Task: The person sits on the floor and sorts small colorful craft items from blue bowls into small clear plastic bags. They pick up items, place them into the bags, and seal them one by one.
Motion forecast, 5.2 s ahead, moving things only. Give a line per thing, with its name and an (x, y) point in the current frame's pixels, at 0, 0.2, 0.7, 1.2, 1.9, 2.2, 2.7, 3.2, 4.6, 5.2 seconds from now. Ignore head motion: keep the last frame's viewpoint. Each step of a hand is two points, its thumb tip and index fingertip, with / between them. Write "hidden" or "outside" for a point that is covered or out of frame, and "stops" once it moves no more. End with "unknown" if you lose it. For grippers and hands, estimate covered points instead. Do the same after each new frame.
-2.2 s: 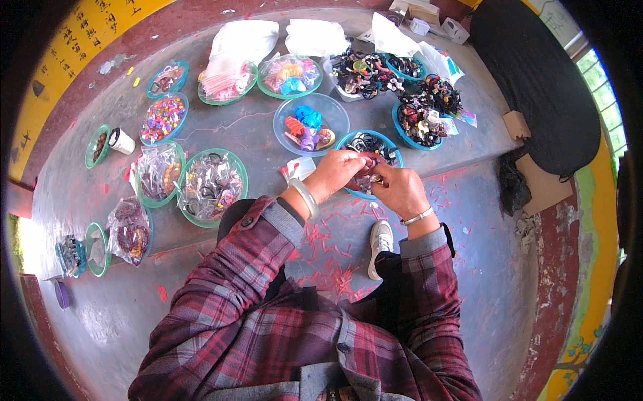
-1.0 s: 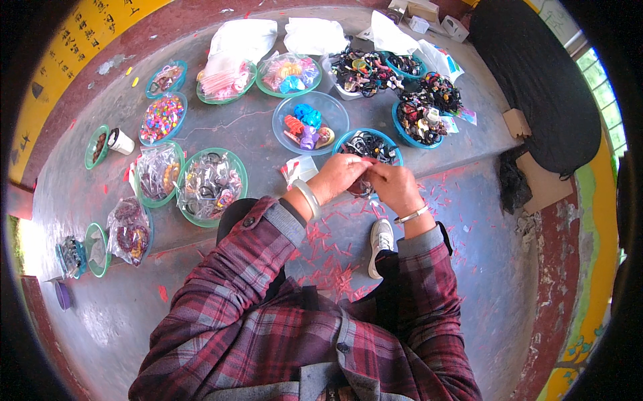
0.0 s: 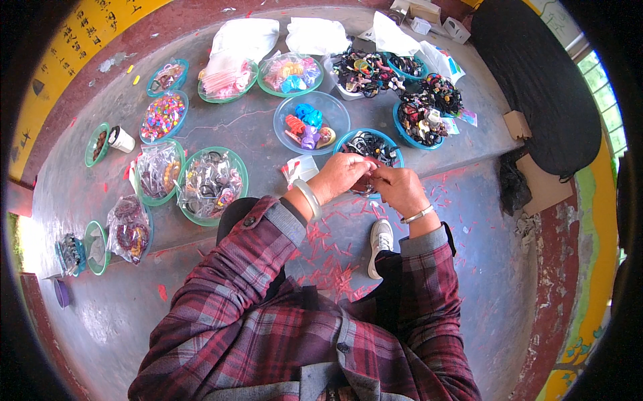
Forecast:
small clear plastic bag with dark hair tie: (364, 179) (367, 174) (369, 169) (371, 165) (370, 165) (369, 163) (357, 154) (349, 156) (366, 168) (363, 169)
left hand: (367, 164)/(374, 170) (368, 162)/(376, 165) (367, 159)/(374, 161) (367, 153)/(375, 157) (367, 153)/(375, 154) (365, 149)/(372, 152) (351, 141)/(359, 142) (347, 145)/(355, 144) (361, 151)/(372, 152) (361, 153)/(370, 156)
right hand: (374, 182)/(374, 179) (378, 175)/(379, 173) (383, 162)/(392, 151) (382, 160)/(380, 160) (384, 158)/(382, 157) (384, 158)/(381, 157) (398, 151)/(397, 152) unknown

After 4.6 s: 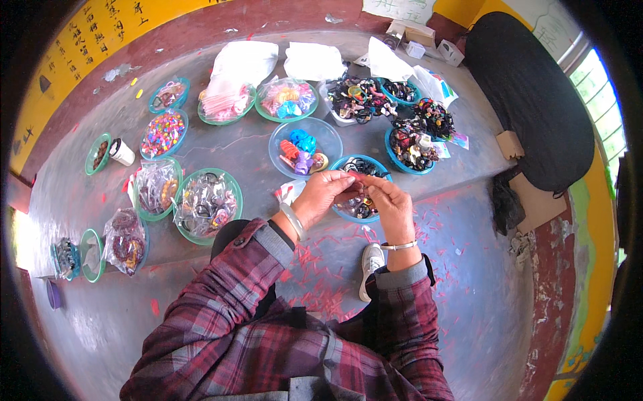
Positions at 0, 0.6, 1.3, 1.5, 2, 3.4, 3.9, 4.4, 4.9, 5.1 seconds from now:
left hand: (349, 177)/(359, 178) (349, 179)/(358, 182) (360, 195)/(365, 190) (359, 199)/(363, 194) (359, 203)/(363, 198) (359, 200)/(362, 196) (350, 181)/(360, 183) (352, 183)/(360, 185) (357, 188)/(362, 192) (357, 191)/(361, 191)
right hand: (371, 189)/(365, 180) (365, 194)/(363, 187) (369, 192)/(368, 188) (366, 196)/(366, 195) (365, 197)/(365, 198) (368, 196)/(367, 194) (377, 193)/(375, 189) (365, 193)/(364, 184) stops

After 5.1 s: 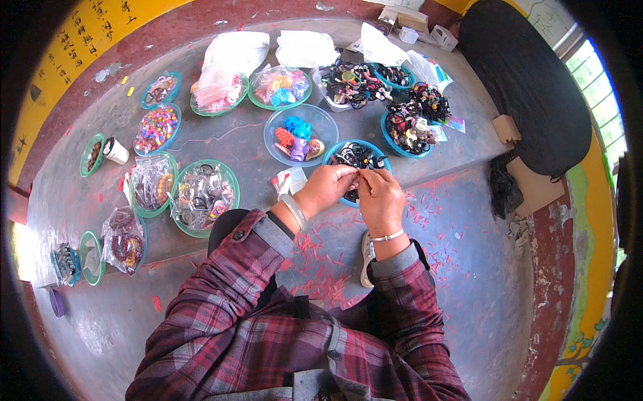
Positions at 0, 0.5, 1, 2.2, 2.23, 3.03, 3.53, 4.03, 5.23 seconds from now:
small clear plastic bag with dark hair tie: (354, 185) (355, 188) (355, 186) (354, 181) (354, 181) (337, 170) (344, 175) (349, 178) (357, 184)
left hand: (356, 176)/(360, 175) (357, 185)/(362, 178) (358, 178)/(364, 175) (355, 171)/(363, 173) (354, 170)/(363, 172) (330, 150)/(339, 154) (340, 158)/(348, 163) (347, 162)/(355, 168) (341, 158)/(354, 161)
right hand: (365, 178)/(365, 171) (364, 180)/(365, 180) (368, 175)/(369, 174) (373, 174)/(372, 173) (374, 174)/(373, 172) (438, 185)/(437, 185) (452, 231)/(454, 231) (458, 225)/(460, 220) (369, 176)/(369, 174)

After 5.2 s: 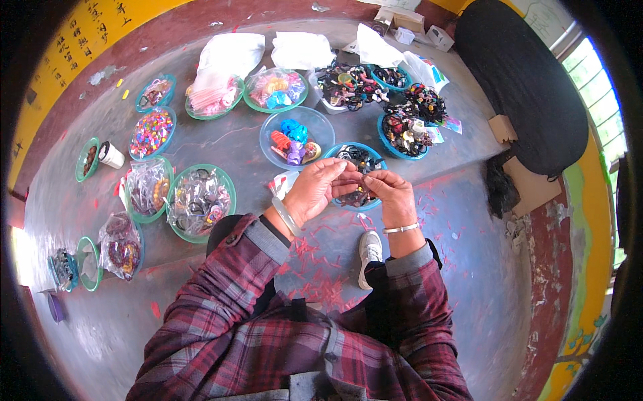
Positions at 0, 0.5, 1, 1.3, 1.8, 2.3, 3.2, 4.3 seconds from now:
small clear plastic bag with dark hair tie: (356, 188) (355, 191) (358, 191) (357, 192) (358, 193) (343, 184) (350, 175) (355, 189)
left hand: (340, 162)/(352, 166) (352, 176)/(356, 174) (348, 170)/(357, 171) (345, 170)/(356, 172) (347, 169)/(355, 172) (340, 167)/(345, 169) (338, 160)/(340, 162) (348, 170)/(355, 173)
right hand: (368, 180)/(367, 178) (371, 182)/(371, 179) (374, 183)/(371, 176) (375, 184)/(370, 179) (381, 187)/(374, 177) (366, 376)/(336, 384) (452, 344)/(443, 361) (366, 180)/(365, 177)

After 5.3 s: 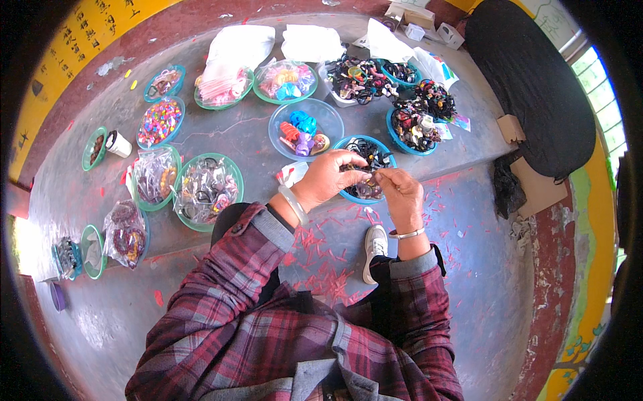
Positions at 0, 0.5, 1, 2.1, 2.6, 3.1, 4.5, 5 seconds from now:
small clear plastic bag with dark hair tie: (366, 184) (364, 187) (367, 184) (337, 159) (181, 194) (192, 192) hidden hidden
left hand: (362, 174)/(364, 165) (361, 174)/(362, 175) (364, 164)/(368, 169) (321, 139)/(328, 141) (166, 195)/(172, 191) (176, 192)/(177, 189) (300, 176)/(294, 173) (296, 180)/(295, 181)
right hand: (379, 177)/(379, 172) (378, 178)/(376, 177) (385, 172)/(383, 169) (416, 168)/(413, 169) (398, 170)/(395, 172) (387, 170)/(385, 173) (378, 178)/(377, 177) (373, 183)/(371, 183)

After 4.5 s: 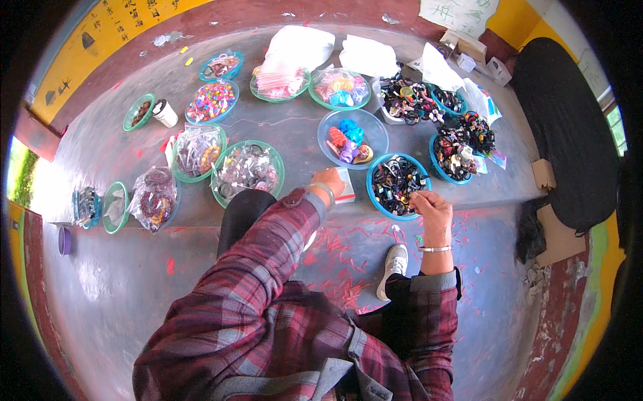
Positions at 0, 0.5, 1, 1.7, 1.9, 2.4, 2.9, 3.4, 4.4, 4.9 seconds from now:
empty clear plastic bag with red strip: (343, 185) (342, 186) (397, 178) (397, 194) (394, 193) (393, 192) (387, 188) (387, 187) (393, 185) (392, 192)
left hand: (340, 181)/(334, 176) (334, 184)/(333, 185) (384, 198)/(394, 189) (391, 190)/(393, 186) (390, 184)/(394, 187) (385, 180)/(390, 183) (385, 182)/(385, 183) (387, 183)/(383, 183) (383, 168)/(394, 174) (388, 177)/(396, 184)
right hand: (415, 195)/(414, 194) (410, 199)/(408, 199) (406, 189)/(397, 186) (399, 191)/(399, 190) (396, 195)/(397, 196) (400, 196)/(398, 193) (398, 191)/(404, 192) (397, 194)/(403, 194) (405, 196)/(407, 191) (409, 192)/(410, 188)

